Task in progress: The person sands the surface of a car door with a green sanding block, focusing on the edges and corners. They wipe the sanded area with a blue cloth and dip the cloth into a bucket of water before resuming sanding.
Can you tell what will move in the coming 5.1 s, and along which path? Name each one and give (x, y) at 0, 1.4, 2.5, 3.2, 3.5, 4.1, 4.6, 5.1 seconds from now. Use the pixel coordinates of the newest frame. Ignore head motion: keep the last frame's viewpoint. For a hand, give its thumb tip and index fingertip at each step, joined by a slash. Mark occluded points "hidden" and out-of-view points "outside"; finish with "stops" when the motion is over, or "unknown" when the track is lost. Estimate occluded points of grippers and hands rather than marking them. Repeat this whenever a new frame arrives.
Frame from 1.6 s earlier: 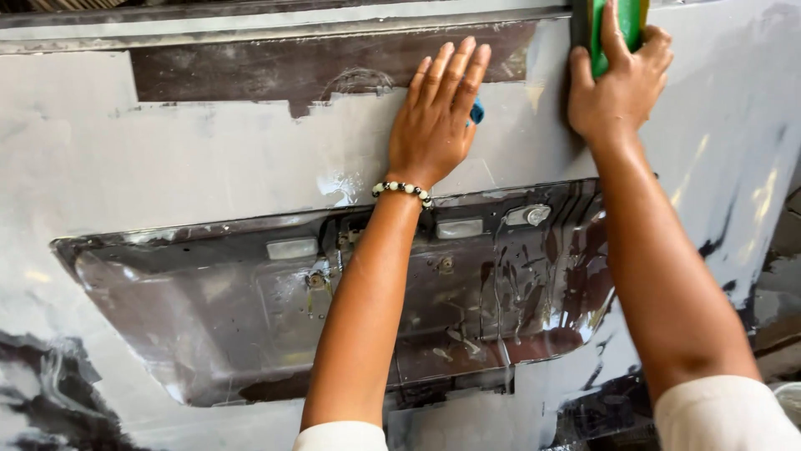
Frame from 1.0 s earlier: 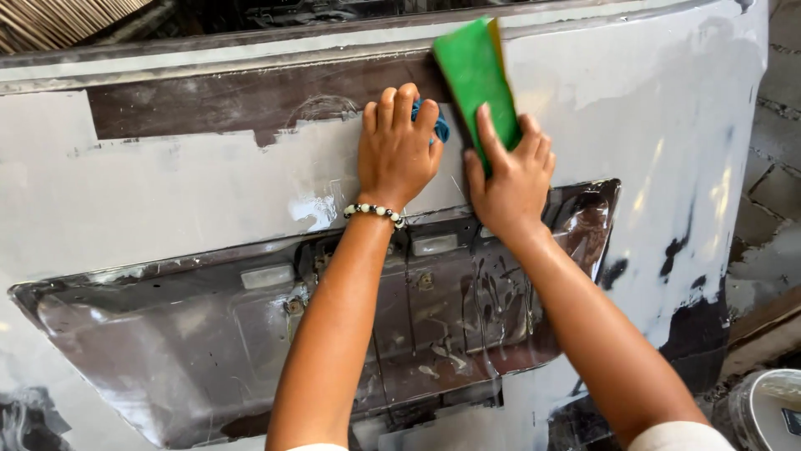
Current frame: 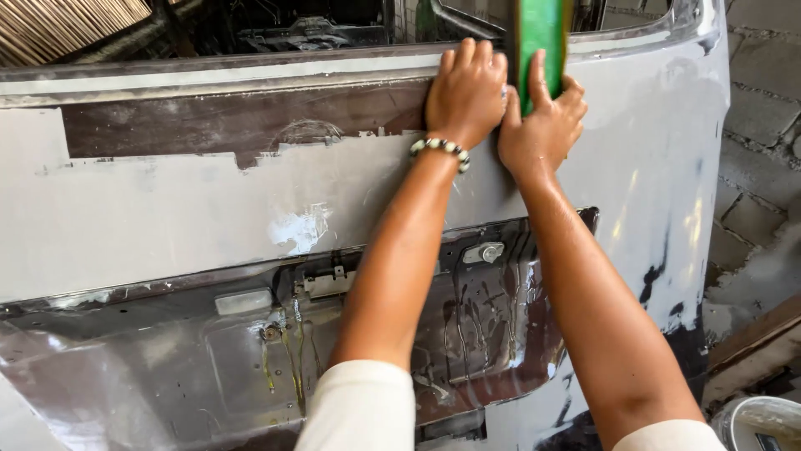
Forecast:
green sanding block: (539, 53) (455, 102) (494, 84) (579, 47) (496, 109) (571, 55) (546, 85) (518, 144)
blue cloth: (504, 94) (396, 152) (401, 148) (407, 137) (411, 135) (427, 126) (429, 127) (433, 128)
left hand: (506, 85)/(493, 72) (400, 170)/(392, 123) (401, 162)/(397, 134) (417, 164)/(405, 131) (429, 156)/(420, 124) (443, 149)/(438, 119) stops
right hand: (511, 91)/(541, 52) (458, 138)/(470, 97) (475, 131)/(496, 88) (530, 102)/(554, 65) (490, 147)/(510, 108) (535, 99)/(566, 61) (523, 122)/(551, 86) (513, 175)/(535, 137)

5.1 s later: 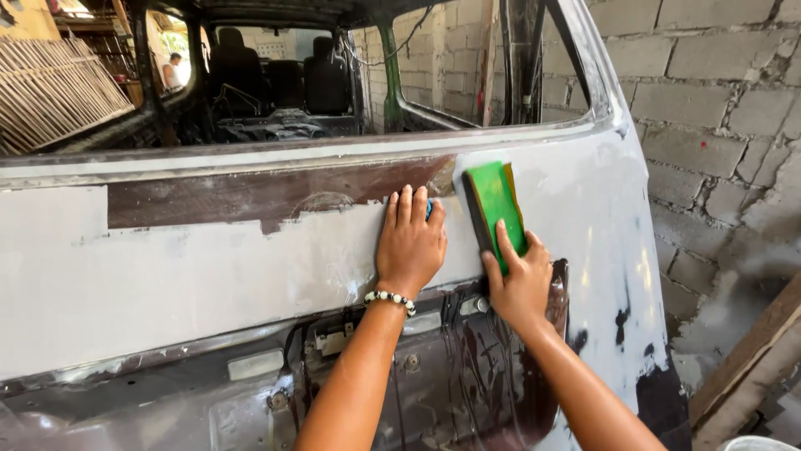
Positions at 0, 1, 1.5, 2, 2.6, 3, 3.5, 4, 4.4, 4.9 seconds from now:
green sanding block: (496, 219) (559, 186) (578, 162) (568, 155) (538, 218) (565, 201) (536, 216) (512, 208) (499, 210) (484, 191)
blue cloth: (429, 209) (430, 210) (428, 209) (435, 210) (439, 211) (441, 211) (441, 211) (440, 213) (443, 211) (451, 219)
right hand: (495, 244)/(509, 214) (544, 217)/(559, 191) (554, 194)/(573, 170) (542, 191)/(560, 166) (535, 238)/(550, 211) (551, 224)/(570, 198) (532, 241)/(548, 212) (513, 232)/(526, 202) (504, 232)/(516, 201) (486, 224)/(494, 192)

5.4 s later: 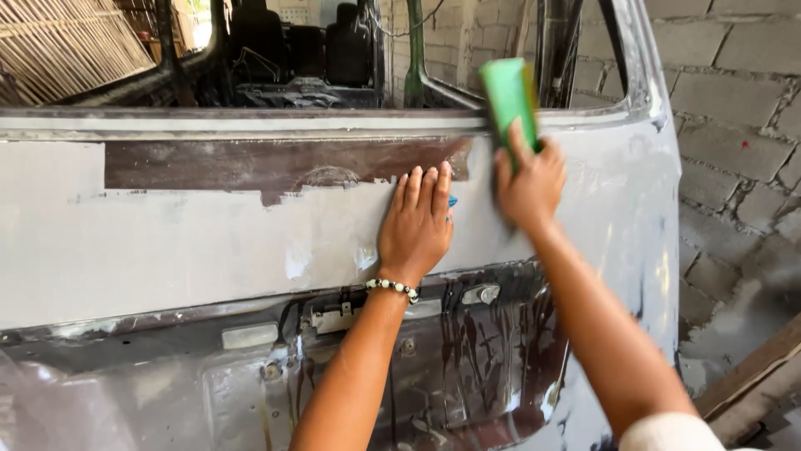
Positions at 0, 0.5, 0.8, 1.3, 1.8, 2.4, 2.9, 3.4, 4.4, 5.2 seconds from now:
green sanding block: (512, 116) (520, 99) (500, 121) (498, 187) (505, 210) (517, 206) (530, 165) (513, 188) (520, 178) (531, 165)
left hand: (450, 210)/(442, 164) (450, 214)/(443, 164) (448, 214)/(442, 167) (447, 213)/(442, 180) (448, 215)/(445, 188) (446, 212)/(440, 175) (446, 213)/(439, 175) (450, 209)/(441, 185) stops
right hand: (495, 166)/(508, 132) (495, 134)/(509, 102) (484, 164)/(497, 128) (478, 215)/(504, 179) (464, 207)/(486, 168) (473, 183)/(485, 146) (483, 136)/(501, 102) (481, 147)/(499, 116) (485, 144)/(491, 117) (494, 128)/(500, 103)

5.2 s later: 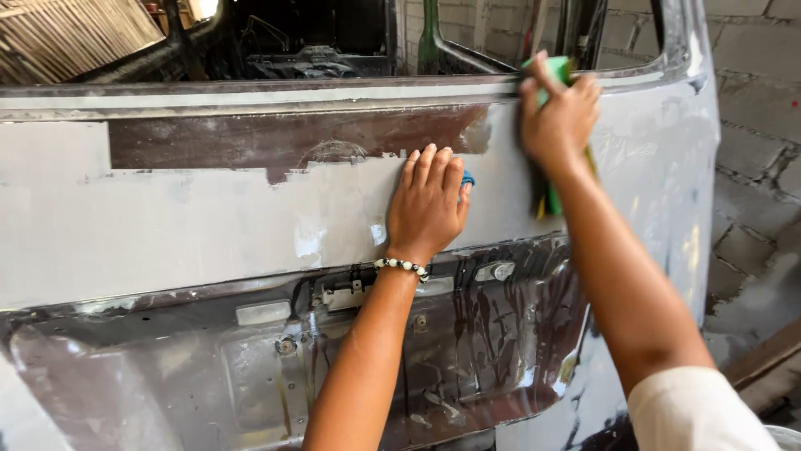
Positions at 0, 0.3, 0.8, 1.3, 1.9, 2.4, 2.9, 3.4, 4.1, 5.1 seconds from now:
green sanding block: (557, 135) (533, 170) (559, 132) (553, 140) (530, 186) (562, 184) (577, 172) (585, 187) (562, 259) (597, 214)
blue cloth: (466, 179) (467, 179) (469, 177) (471, 179) (469, 185) (471, 185) (470, 185) (475, 188) (463, 175) (582, 115)
left hand: (468, 186)/(457, 161) (470, 185)/(457, 159) (472, 184)/(460, 159) (473, 183)/(462, 157) (469, 187)/(462, 160) (468, 187)/(464, 161) (470, 189)/(466, 161) (472, 189)/(470, 164) (478, 188)/(472, 171) (567, 98)/(570, 87)
right hand: (517, 94)/(525, 65) (496, 126)/(502, 94) (520, 94)/(528, 64) (514, 94)/(525, 65) (490, 146)/(497, 112) (519, 153)/(526, 123) (535, 142)/(547, 111) (547, 149)/(565, 118) (526, 223)/(538, 192) (561, 179)/(583, 148)

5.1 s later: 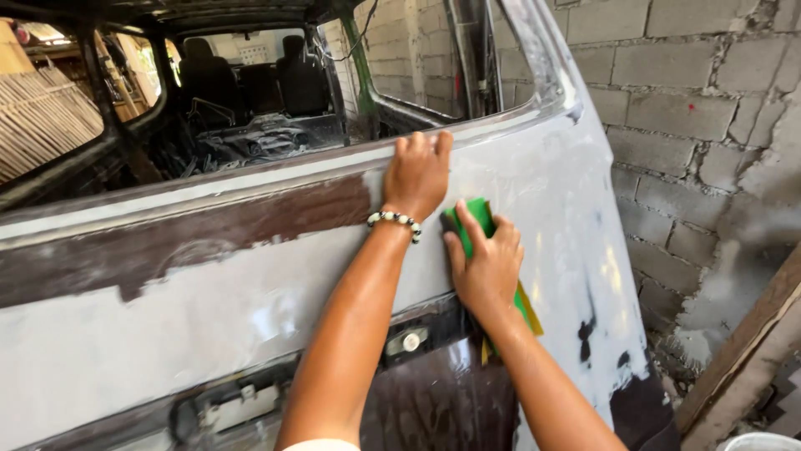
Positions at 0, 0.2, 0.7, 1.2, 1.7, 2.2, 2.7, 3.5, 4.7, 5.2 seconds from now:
green sanding block: (489, 269) (486, 277) (514, 199) (486, 212) (460, 234) (470, 214) (482, 188) (498, 210) (485, 272) (500, 271)
blue cloth: (462, 168) (482, 154) (382, 244) (383, 235) stops
left hand: (443, 154)/(444, 144) (479, 149)/(480, 129) (392, 240)/(392, 212) (392, 235)/(389, 215) (392, 231)/(387, 215) (393, 233)/(387, 221) (393, 235)/(388, 223) (392, 237)/(387, 223) (392, 232)/(389, 212) (392, 230)/(388, 211)
right hand: (449, 238)/(461, 205) (442, 249)/(453, 215) (467, 164)/(478, 136) (447, 166)/(457, 139) (434, 177)/(441, 151) (429, 176)/(435, 146) (440, 152)/(447, 129) (462, 170)/(470, 146) (453, 239)/(459, 208) (468, 230)/(478, 202)

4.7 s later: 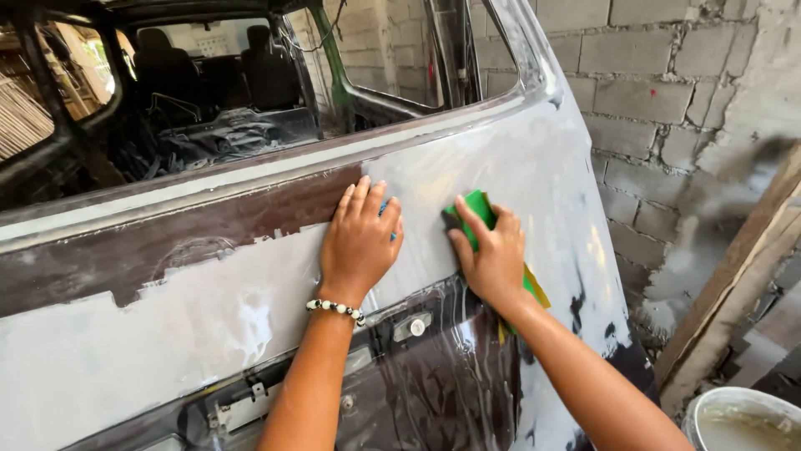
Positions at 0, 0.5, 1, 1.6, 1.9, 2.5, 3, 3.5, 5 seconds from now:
green sanding block: (493, 254) (506, 252) (536, 217) (511, 272) (532, 195) (477, 239) (510, 219) (549, 198) (576, 168)
blue cloth: (388, 219) (389, 222) (391, 217) (393, 215) (394, 215) (400, 212) (430, 215) (493, 193) hidden
left hand: (401, 219)/(396, 200) (400, 217)/(394, 198) (402, 217)/(396, 200) (403, 216)/(398, 199) (406, 217)/(399, 201) (413, 218)/(407, 202) (436, 210)/(438, 188) (494, 181)/(491, 157) (492, 182)/(499, 150)
right hand: (459, 223)/(465, 193) (473, 214)/(481, 186) (504, 185)/(516, 161) (488, 225)/(498, 198) (503, 160)/(515, 138) (446, 199)/(451, 171) (478, 179)/(485, 149) (518, 157)/(527, 129) (553, 130)/(566, 112)

